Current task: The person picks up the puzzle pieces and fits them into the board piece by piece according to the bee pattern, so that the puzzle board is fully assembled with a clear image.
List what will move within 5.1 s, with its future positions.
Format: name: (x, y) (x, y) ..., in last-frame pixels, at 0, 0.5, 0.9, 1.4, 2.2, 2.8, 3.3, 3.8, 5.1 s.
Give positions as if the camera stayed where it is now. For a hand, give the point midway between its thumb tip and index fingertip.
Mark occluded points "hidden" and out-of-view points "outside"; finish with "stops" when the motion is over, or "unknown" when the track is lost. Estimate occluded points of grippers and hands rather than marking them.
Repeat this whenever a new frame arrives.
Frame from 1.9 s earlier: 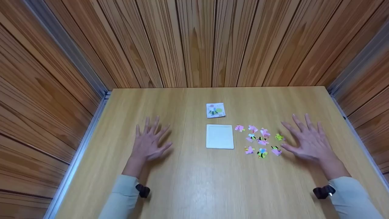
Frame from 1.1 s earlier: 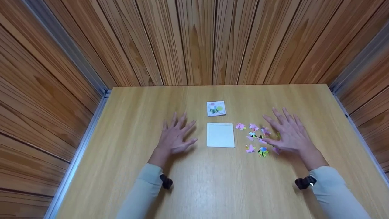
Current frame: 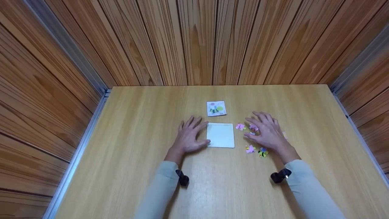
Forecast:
pink puzzle piece with green tab: (241, 127) (241, 127) (241, 127) (240, 127) (237, 126) (226, 126) (223, 127) (224, 129) (227, 130)
right hand: (248, 127) (245, 128) (245, 128) (245, 128) (240, 127) (231, 128) (227, 129) stops

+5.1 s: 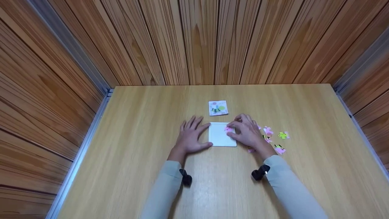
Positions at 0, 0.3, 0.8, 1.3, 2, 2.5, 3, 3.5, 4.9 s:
right hand: (230, 130) (231, 129) (232, 130) (232, 129) (246, 127) (262, 126) (280, 130) (286, 135) (285, 137)

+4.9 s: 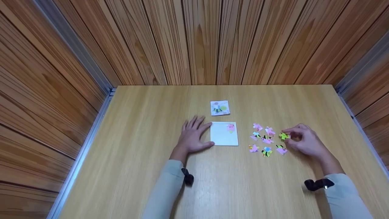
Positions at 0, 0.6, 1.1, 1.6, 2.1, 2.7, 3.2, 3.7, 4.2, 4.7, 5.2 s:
lime green puzzle piece: (284, 136) (277, 134) (267, 134) (255, 133) (244, 133) (233, 132) (230, 133) stops
right hand: (287, 137) (280, 136) (270, 135) (258, 134) (247, 134) (235, 132) (232, 134) (232, 134) (237, 134) (236, 135) (234, 132)

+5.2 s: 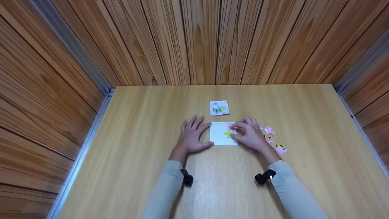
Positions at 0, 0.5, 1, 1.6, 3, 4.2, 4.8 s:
right hand: (233, 132) (234, 130) (234, 131) (234, 130) (256, 128) (262, 127) (262, 128)

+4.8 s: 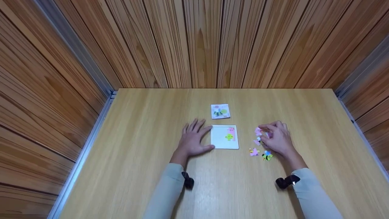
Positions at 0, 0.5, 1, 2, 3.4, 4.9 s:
pink puzzle piece with red marking: (258, 131) (258, 131) (256, 130) (236, 130) (217, 130) (216, 131)
right hand: (263, 132) (263, 132) (261, 132) (241, 130) (221, 131) (220, 131)

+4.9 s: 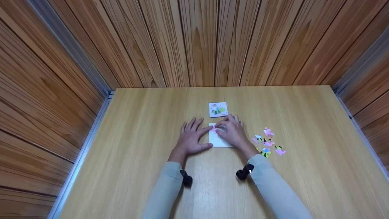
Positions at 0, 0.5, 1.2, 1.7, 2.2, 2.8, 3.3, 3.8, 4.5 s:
pink puzzle piece with blue wing and stripes: (258, 139) (258, 139) (258, 139) (258, 139) (258, 139) (257, 137) (256, 136) (255, 134) (244, 133)
right hand: (218, 130) (225, 127) (245, 128) (258, 133) (261, 138) (260, 138) (262, 137) (260, 136) (249, 134)

